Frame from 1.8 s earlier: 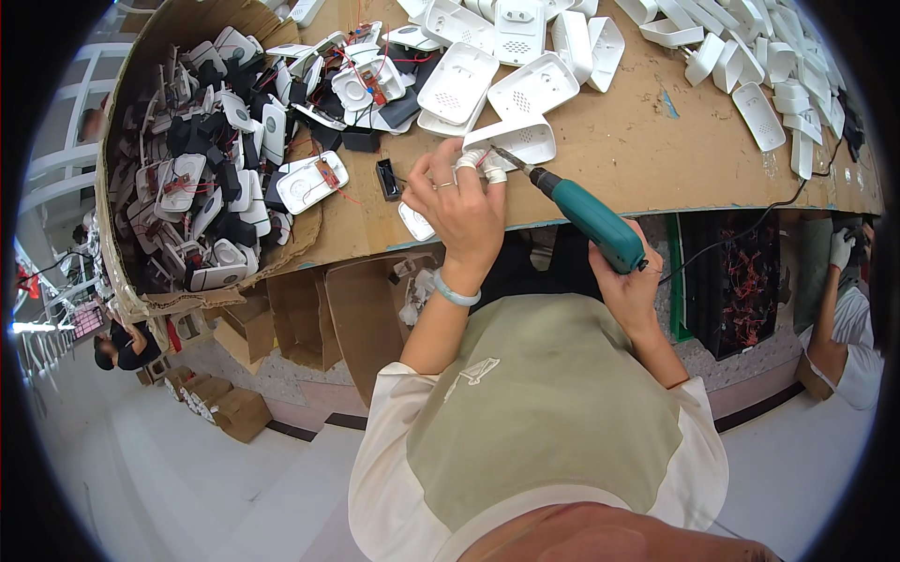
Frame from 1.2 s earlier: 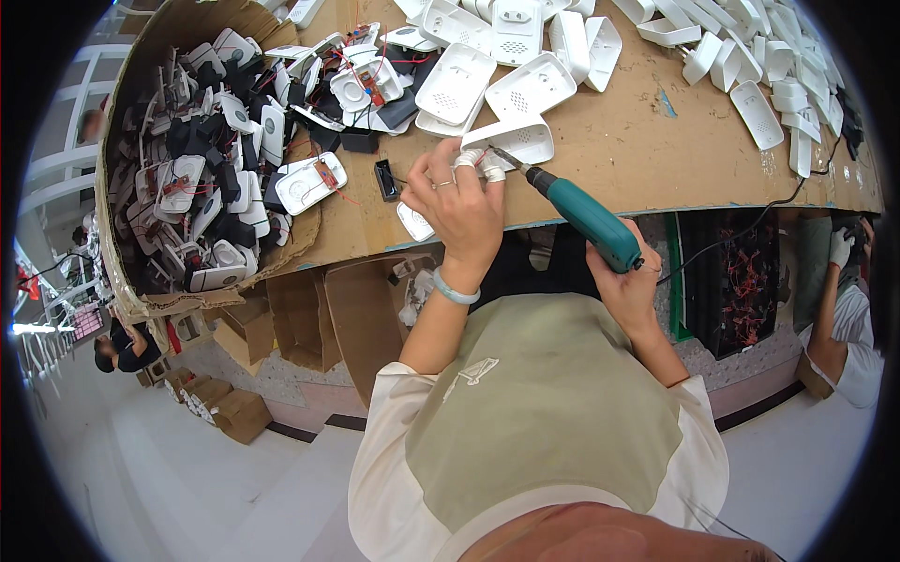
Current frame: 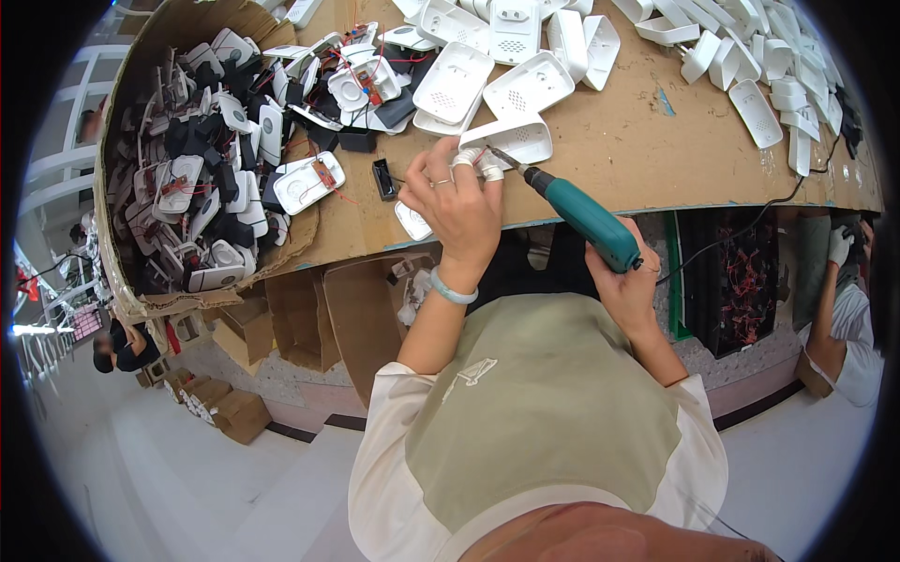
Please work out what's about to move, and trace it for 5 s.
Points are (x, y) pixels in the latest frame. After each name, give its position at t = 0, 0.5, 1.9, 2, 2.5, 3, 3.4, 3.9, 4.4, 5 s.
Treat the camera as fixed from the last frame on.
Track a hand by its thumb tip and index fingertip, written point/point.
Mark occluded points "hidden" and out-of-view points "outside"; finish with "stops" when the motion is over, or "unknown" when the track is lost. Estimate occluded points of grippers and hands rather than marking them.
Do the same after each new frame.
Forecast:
teal soldering gun: (586, 219) (587, 218) (619, 227) (619, 224) (604, 215) (593, 211) (589, 211) (599, 212) (642, 230) (697, 221)
white plastic housing shell: (508, 142) (508, 142) (506, 143) (506, 143) (507, 143) (508, 143) (508, 143) (508, 143) (508, 144) (446, 282)
white faceplate with wired black box: (413, 219) (413, 219) (413, 219) (413, 219) (422, 216) (418, 215) (419, 216) (419, 216) (424, 218) (386, 255)
left hand: (491, 170)/(470, 174) (486, 169)/(472, 157) (469, 200)/(470, 178) (468, 186)/(469, 166) (477, 168)/(469, 163) (482, 164)/(467, 171) (483, 166)/(468, 166) (479, 163)/(470, 154) (480, 160)/(471, 151) (417, 283)/(419, 271)
right hand: (593, 246)/(598, 223) (593, 245)/(600, 220) (608, 254)/(614, 239) (607, 251)/(614, 238) (598, 242)/(604, 225) (593, 235)/(599, 214) (592, 236)/(598, 215) (597, 239)/(603, 220) (622, 252)/(628, 242) (656, 240)/(681, 222)

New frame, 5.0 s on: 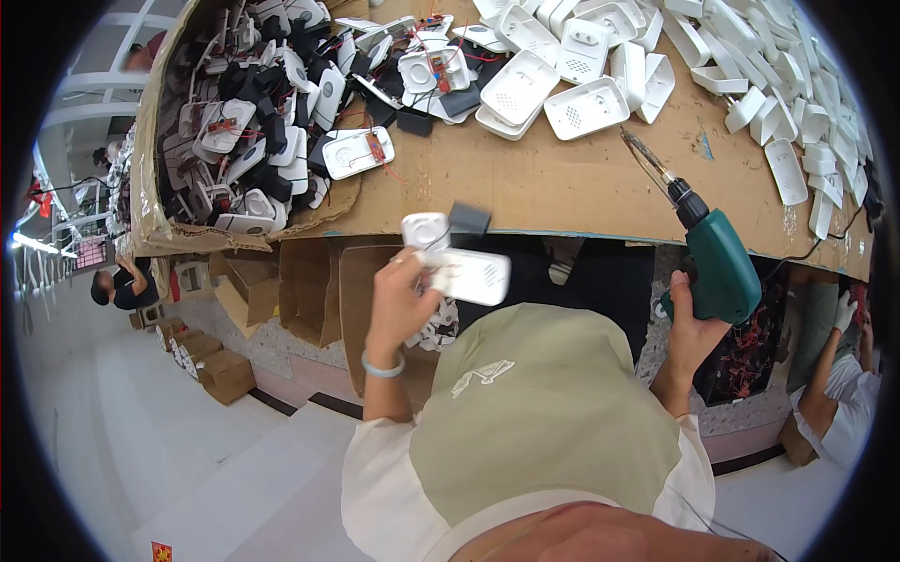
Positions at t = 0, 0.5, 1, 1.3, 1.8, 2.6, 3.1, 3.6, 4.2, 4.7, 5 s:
teal soldering gun: (717, 260) (696, 249) (725, 258) (734, 263) (729, 260) (711, 269) (679, 269) (639, 244) (665, 252) (645, 232) (648, 234)
white plastic housing shell: (471, 277) (432, 295) hidden hidden hidden hidden hidden hidden hidden hidden hidden
white plastic housing shell: (517, 87) (517, 87) (525, 84) (536, 149) (538, 168) (529, 171) (529, 171) (543, 161) (534, 164) (547, 150) (547, 146)
white plastic housing shell: (505, 124) (505, 124) (516, 124) (524, 124) (509, 113) stops
white faceplate with wired black box: (433, 70) (433, 70) (433, 70) (433, 70) (433, 70) (418, 118) (459, 184) (480, 196) (506, 210) (523, 207) (532, 205)
left hand: (442, 273)/(446, 261) (441, 308)/(429, 307) (510, 110)/(488, 92) (492, 150)/(496, 131) (509, 186)/(498, 160) (396, 120)/(393, 104) (487, 212)/(487, 197) (525, 189)/(520, 180) (537, 214)/(528, 212) (529, 184)/(531, 181) (524, 178)/(528, 171)
right hand: (677, 271)/(702, 258) (662, 271)/(680, 255) (683, 267)/(705, 257) (691, 274)/(712, 263) (682, 270)/(708, 258) (672, 279)/(698, 265) (645, 287)/(666, 268) (630, 269)/(638, 257) (645, 271)/(652, 263) (635, 257)/(641, 245) (637, 258)/(643, 247)

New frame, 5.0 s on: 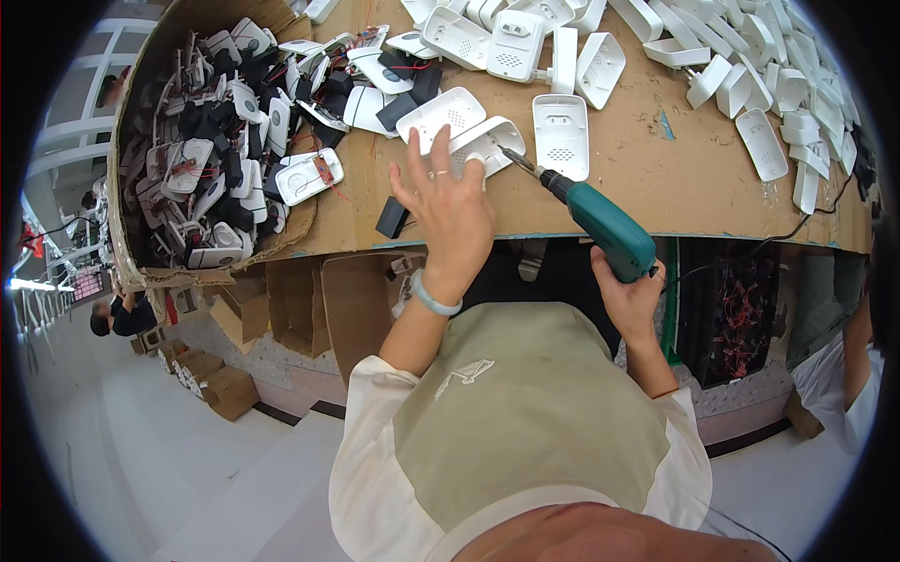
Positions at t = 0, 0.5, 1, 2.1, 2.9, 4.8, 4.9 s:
teal soldering gun: (607, 226) (642, 235) (601, 219) (596, 214) (637, 240) (593, 204) (593, 204)
white faceplate with wired black box: (477, 211) (496, 205) (503, 198) stops
left hand: (469, 182)/(472, 174) (495, 196)/(499, 178) (485, 175)/(481, 163) (489, 171)/(484, 159) (480, 175)/(473, 165) (483, 158)/(483, 152) (483, 158)/(484, 152)
right hand: (597, 253)/(603, 241) (616, 255)/(624, 246) (598, 245)/(606, 231) (597, 245)/(604, 226) (616, 266)/(623, 253) (593, 233)/(602, 213) (594, 232)/(602, 212)

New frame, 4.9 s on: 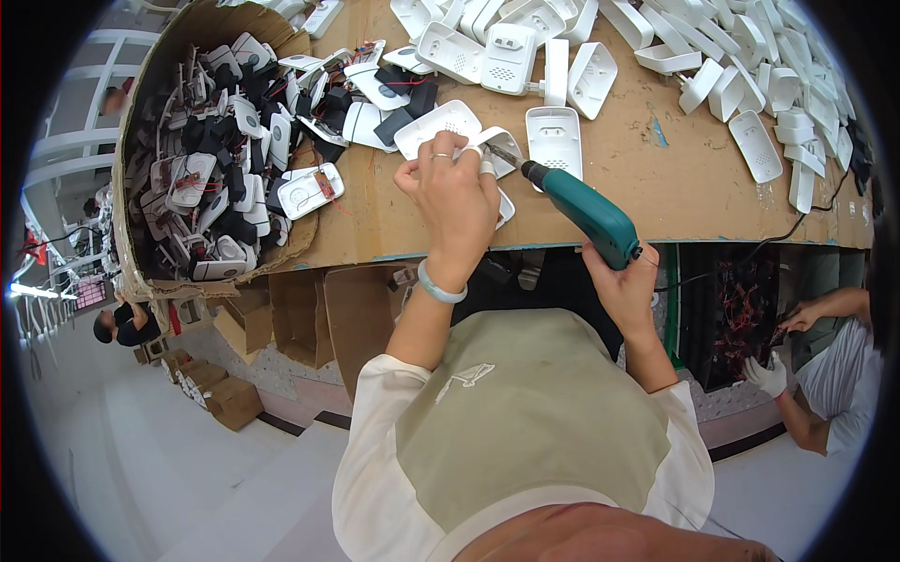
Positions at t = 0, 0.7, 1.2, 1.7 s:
teal soldering gun: (588, 214) (585, 213) (623, 228) (649, 245)
right hand: (589, 242)/(597, 221) (590, 243)/(599, 217) (609, 253)/(616, 238) (621, 270)/(631, 262)

